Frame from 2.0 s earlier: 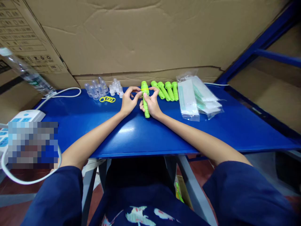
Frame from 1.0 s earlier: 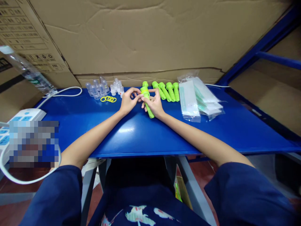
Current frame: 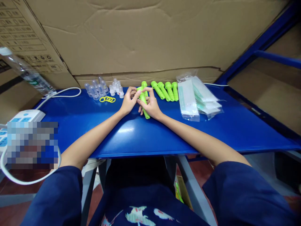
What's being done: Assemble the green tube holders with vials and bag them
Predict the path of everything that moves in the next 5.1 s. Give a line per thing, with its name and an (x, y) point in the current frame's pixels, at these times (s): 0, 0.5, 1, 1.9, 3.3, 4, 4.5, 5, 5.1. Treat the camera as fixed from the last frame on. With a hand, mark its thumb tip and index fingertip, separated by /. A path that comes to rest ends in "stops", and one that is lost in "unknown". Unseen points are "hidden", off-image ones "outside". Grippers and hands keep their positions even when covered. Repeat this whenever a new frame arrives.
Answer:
green tube holder: (144, 104) (138, 94) (131, 92) (148, 89) stops
green tube holder: (158, 90) (158, 90) (158, 90) (158, 90) (156, 90) (159, 85) (160, 82) (147, 92) (146, 92)
yellow ring: (141, 93) (136, 88) (132, 85) hidden hidden hidden hidden hidden hidden
yellow ring: (112, 100) (112, 100) (112, 100) (112, 100) (112, 100) (125, 91) (136, 84) (139, 81) (138, 81)
left hand: (141, 91)/(137, 92) (136, 86)/(135, 90) (127, 82)/(133, 90) (129, 90)/(131, 85) (113, 97)/(110, 93) (121, 98)/(123, 98) (136, 82)/(136, 79) (138, 78)/(138, 78) (139, 78)/(139, 78)
right hand: (134, 100)/(141, 93) (135, 102)/(138, 88) (133, 108)/(133, 97) (149, 97)/(151, 94) (160, 96)/(160, 92) (156, 89)/(153, 82) (150, 90)/(151, 73) (145, 97)/(142, 85) (145, 97)/(143, 85)

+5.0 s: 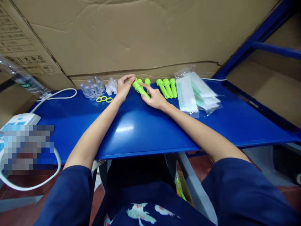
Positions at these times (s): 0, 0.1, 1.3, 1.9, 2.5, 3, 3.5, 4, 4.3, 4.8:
green tube holder: (142, 91) (142, 91) (149, 102) stops
yellow ring: (135, 79) (135, 80) (139, 85) (139, 87) (141, 89) (143, 89) hidden hidden hidden hidden
left hand: (135, 77)/(135, 76) (136, 77)/(135, 76) (146, 87)/(143, 84) (144, 86)/(144, 86) (143, 86)/(142, 87) (145, 87)/(144, 85) (145, 85)/(141, 87) (146, 87)/(142, 89) (145, 87)/(143, 86) (142, 85)/(140, 87)
right hand: (142, 96)/(139, 84) (142, 95)/(140, 83) (136, 98)/(137, 79) (136, 94)/(140, 84) (134, 95)/(141, 88) (136, 92)/(143, 89) (135, 93)/(144, 89) (136, 92)/(144, 89) (135, 93)/(143, 90) (135, 93)/(143, 86)

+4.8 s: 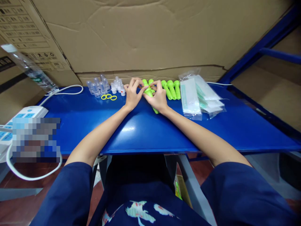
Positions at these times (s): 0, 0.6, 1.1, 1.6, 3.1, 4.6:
left hand: (147, 84)/(145, 86) (147, 87)/(146, 84) (147, 87)/(145, 87) (146, 87)/(146, 87) (151, 89)/(148, 86) (147, 87)/(147, 86)
right hand: (140, 92)/(148, 86) (145, 89)/(152, 82) (144, 90)/(151, 83) (147, 89)/(152, 83) (143, 91)/(152, 84) (146, 88)/(150, 84)

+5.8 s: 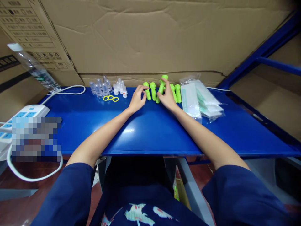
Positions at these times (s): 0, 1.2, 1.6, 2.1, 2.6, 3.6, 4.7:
green tube holder: hidden (164, 89) (165, 92) (165, 87) (163, 89) (152, 103) (153, 103)
yellow ring: (116, 99) (127, 102) (135, 101) (147, 100) (146, 98) (143, 90) (145, 91)
left hand: (145, 93)/(149, 90) (138, 99)/(138, 97) (144, 99)/(145, 95) (147, 103)/(143, 97) (146, 101)/(144, 96) (142, 90)/(143, 91) (149, 94)/(147, 91)
right hand: (157, 94)/(160, 79) (162, 94)/(161, 90) (160, 95)/(162, 90) (160, 89)/(165, 82) (158, 92)/(163, 79) (142, 99)/(145, 91) (144, 95)/(144, 88)

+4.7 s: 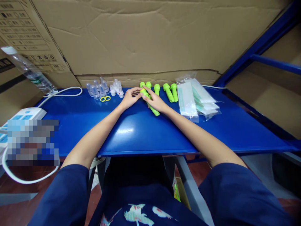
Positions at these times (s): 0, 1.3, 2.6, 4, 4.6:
left hand: (145, 94)/(144, 91) (143, 92)/(146, 89) (144, 89)/(143, 85) (145, 90)/(141, 89) (148, 93)/(142, 93)

